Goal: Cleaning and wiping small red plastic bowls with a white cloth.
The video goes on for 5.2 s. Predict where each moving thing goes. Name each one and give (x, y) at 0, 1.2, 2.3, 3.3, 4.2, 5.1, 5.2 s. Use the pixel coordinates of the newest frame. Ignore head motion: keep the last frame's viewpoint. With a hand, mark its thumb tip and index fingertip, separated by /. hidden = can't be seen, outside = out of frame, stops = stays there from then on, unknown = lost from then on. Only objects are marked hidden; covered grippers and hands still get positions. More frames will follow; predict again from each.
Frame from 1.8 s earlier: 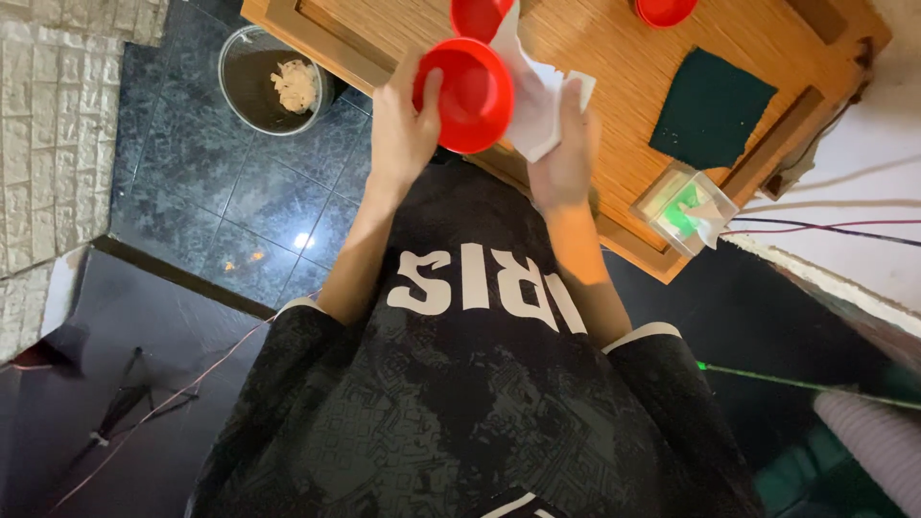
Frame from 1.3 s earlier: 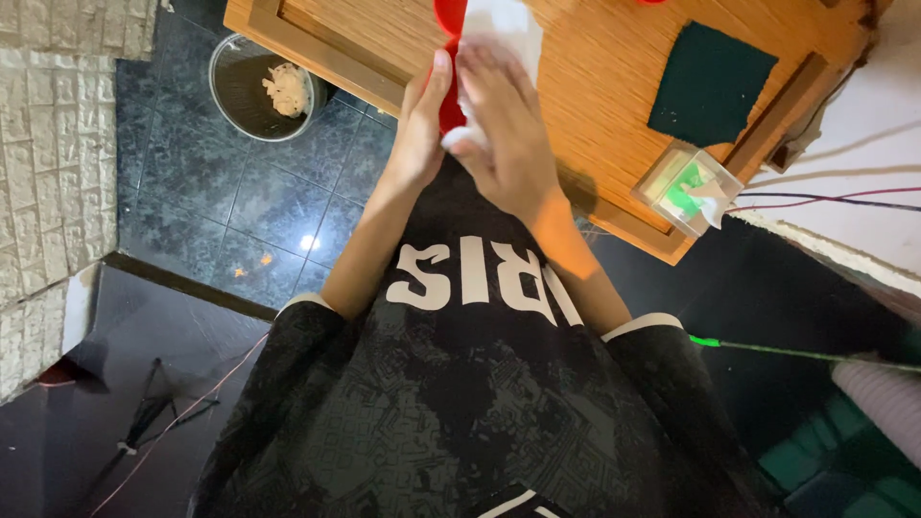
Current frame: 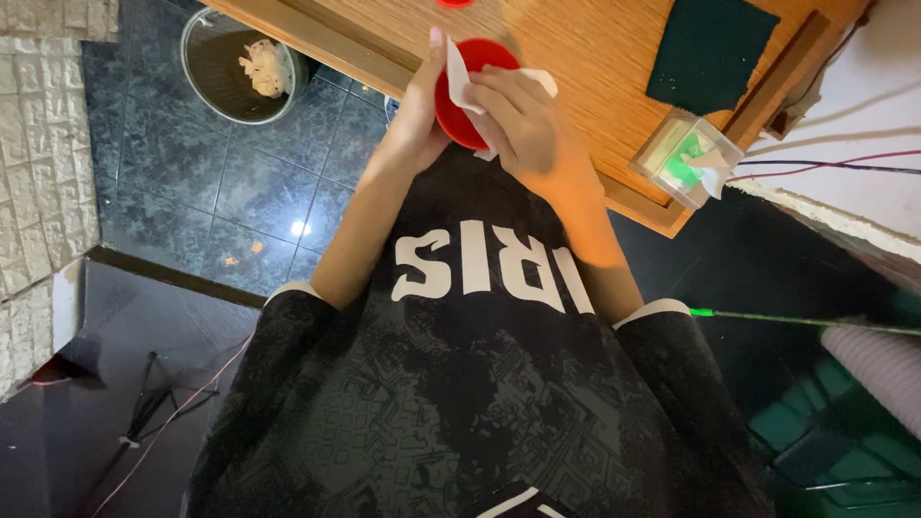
red plastic bowl: (475, 89) (476, 84) (470, 82) (512, 41) (527, 48) (534, 66) (521, 57)
white cloth: (469, 89) (463, 109) (463, 64) (489, 39) (503, 36) (526, 41) (493, 47)
left hand: (435, 32)/(498, 68) (444, 53)/(457, 83) (417, 36)/(482, 54) outside outside (491, 21)/(517, 20) (475, 3)/(510, 2)
right hand: (477, 114)/(469, 92) (478, 120)/(470, 106) (404, 161)/(437, 72) (430, 120)/(457, 51) (427, 122)/(475, 48) (392, 133)/(483, 38) (388, 149)/(461, 55)

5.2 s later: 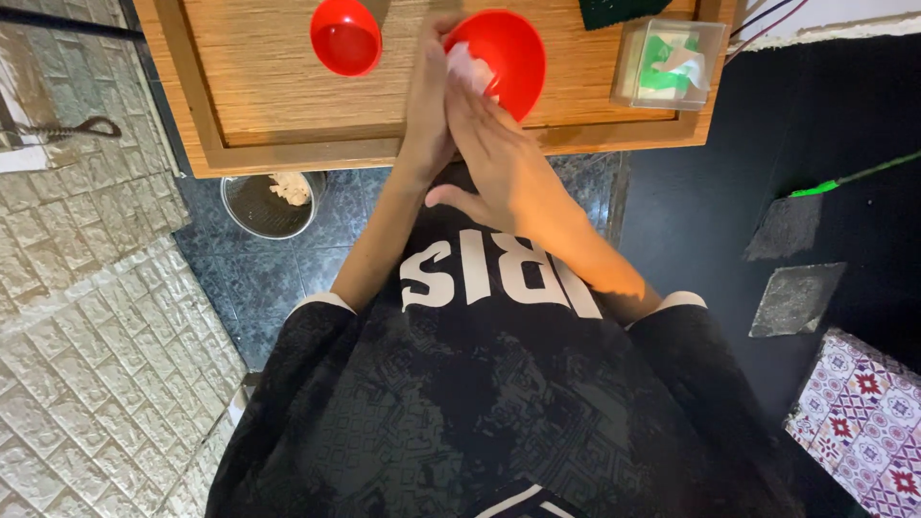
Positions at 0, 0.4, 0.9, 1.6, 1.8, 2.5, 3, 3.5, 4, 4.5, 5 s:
red plastic bowl: (495, 65) (498, 65) (504, 128) (489, 75) (486, 69) (480, 69) (473, 50) (461, 70) (471, 69) (490, 70) (495, 73)
white cloth: (469, 69) (485, 94) (557, 78) (521, 63) (489, 77) (498, 72) (482, 85) (497, 77) (565, 58) (557, 67) (557, 55)
left hand: (432, 45)/(468, 26) (426, 45)/(477, 8) (459, 107)/(458, 117) (460, 77)/(463, 91) (473, 79)/(475, 91) (467, 86)/(471, 97) (443, 76)/(443, 90) (426, 78)/(439, 77) (416, 75)/(431, 72) (437, 79)/(456, 41) (442, 78)/(455, 85)
right hand: (421, 195)/(446, 90) (493, 110)/(474, 85) (566, 66)/(550, 77) (512, 109)/(524, 35) (492, 125)/(478, 72) (478, 144)/(511, 49) (467, 152)/(471, 74) (498, 114)/(495, 76) (584, 82)/(579, 62) (555, 86)/(562, 62) (565, 80)/(558, 59)

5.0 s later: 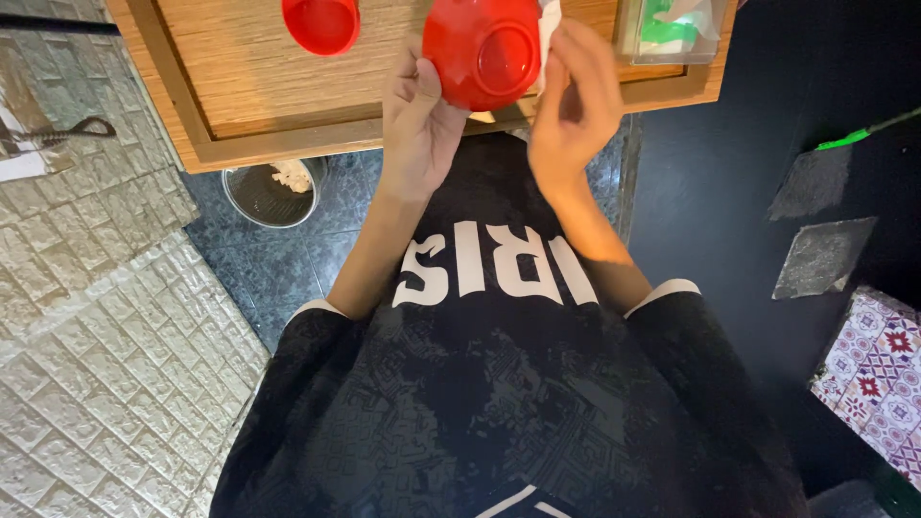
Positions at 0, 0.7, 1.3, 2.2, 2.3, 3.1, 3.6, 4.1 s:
red plastic bowl: (482, 52) (478, 55) (467, 40) (459, 48) (456, 45) (445, 33) (456, 27) (475, 52)
white cloth: (548, 29) (527, 26) (528, 29) (516, 10) (520, 16) (500, 34) (482, 22) (489, 23)
left hand: (425, 60)/(440, 67) (427, 69)/(443, 75) (418, 62)/(427, 69) (437, 91)/(430, 28) (434, 89)/(423, 27) (453, 61)/(434, 27) (467, 68)/(476, 52) (479, 83)/(491, 68)
right hand: (557, 56)/(549, 33) (511, 86)/(532, 12) (494, 96)/(539, 19) (483, 101)/(525, 24) (474, 113)/(525, 39) (454, 125)/(505, 48) (452, 127)/(478, 41) (462, 123)/(485, 37)

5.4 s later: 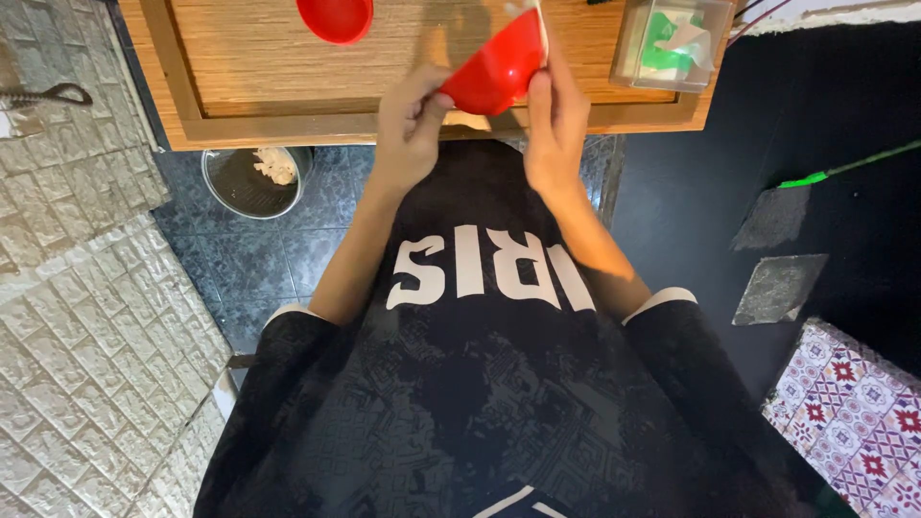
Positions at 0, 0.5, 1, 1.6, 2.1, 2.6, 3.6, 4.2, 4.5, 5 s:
red plastic bowl: (498, 66) (468, 44) (451, 48) (450, 34) (538, 41) (623, 73) (665, 35) (709, 54) (715, 56) (706, 47)
white cloth: (535, 17) (526, 34) (509, 27) (504, 39) (616, 79) (679, 109) (725, 71) (731, 94) (735, 85) (747, 88)
left hand: (448, 90)/(468, 88) (434, 85)/(441, 55) (441, 91)/(430, 43) (432, 83)/(422, 32) (515, 77)/(521, 19) (591, 91)/(607, 46) (637, 64)/(643, 6) (690, 68)/(690, 29) (695, 65)/(686, 47) (679, 58)/(664, 42)
right hand: (541, 76)/(528, 24) (531, 85)/(536, 30) (495, 95)/(515, 40) (474, 114)/(509, 61) (535, 120)/(611, 84) (605, 132)/(688, 114) (672, 101)/(745, 78) (703, 120)/(747, 95) (705, 105)/(750, 85) (731, 102)/(744, 87)

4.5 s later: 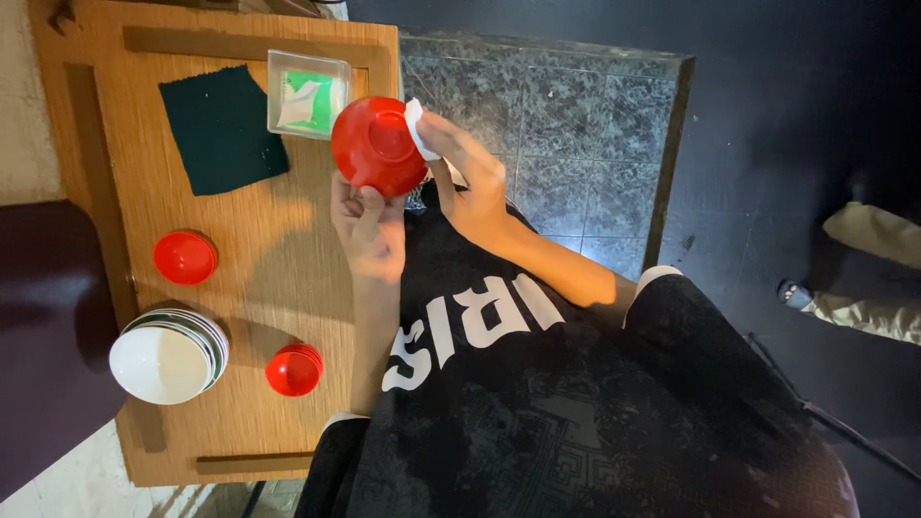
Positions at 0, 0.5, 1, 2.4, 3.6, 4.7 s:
red plastic bowl: (380, 147) (373, 147) (366, 150) (379, 152) (384, 47) outside
white cloth: (419, 128) (418, 128) (412, 133) (454, 158) hidden (450, 91)
left hand: (364, 181)/(366, 163) (357, 186)/(356, 175) (350, 188)/(355, 178) (398, 179)/(408, 183) (439, 126)/(439, 147) (432, 175)/(424, 182)
right hand: (429, 150)/(419, 123) (423, 144)/(416, 132) (421, 140)/(410, 145) (450, 146)/(447, 131) (406, 30)/(428, 34) (436, 106)/(446, 105)

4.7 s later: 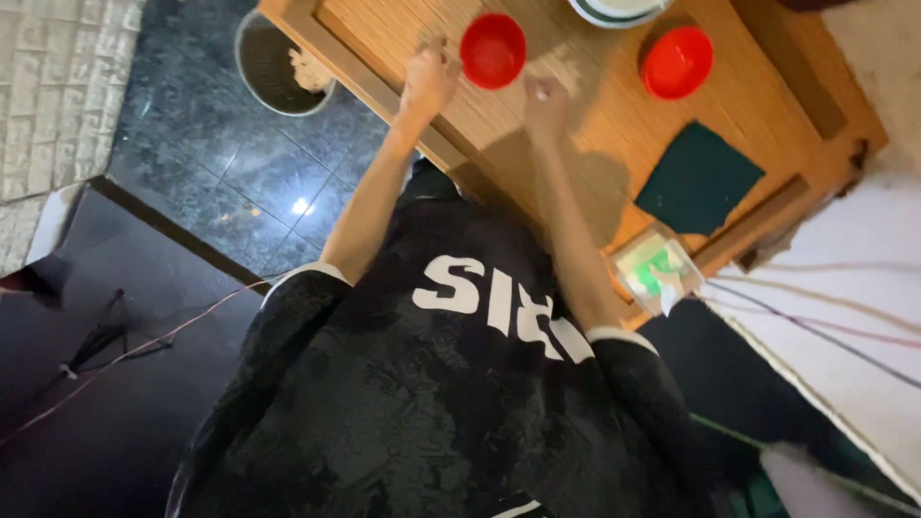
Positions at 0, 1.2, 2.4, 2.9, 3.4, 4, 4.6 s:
white cloth: (541, 94) (538, 69) (511, 102) (514, 119) (535, 154) (667, 171) (697, 170)
red plastic bowl: (492, 50) (468, 35) (486, 121) (523, 150) (601, 186) (788, 219) (842, 213)
left hand: (456, 59)/(447, 43) (444, 48)/(462, 19) (479, 122)/(517, 69) (482, 133)/(545, 89) (543, 150)/(592, 117) (660, 175)/(706, 131) (685, 185)/(712, 120)
right hand: (530, 76)/(528, 85) (519, 56)/(517, 53) (511, 95)/(506, 96) (505, 128)/(527, 108) (537, 162)/(531, 151) (659, 170)/(675, 162) (704, 168)/(694, 172)

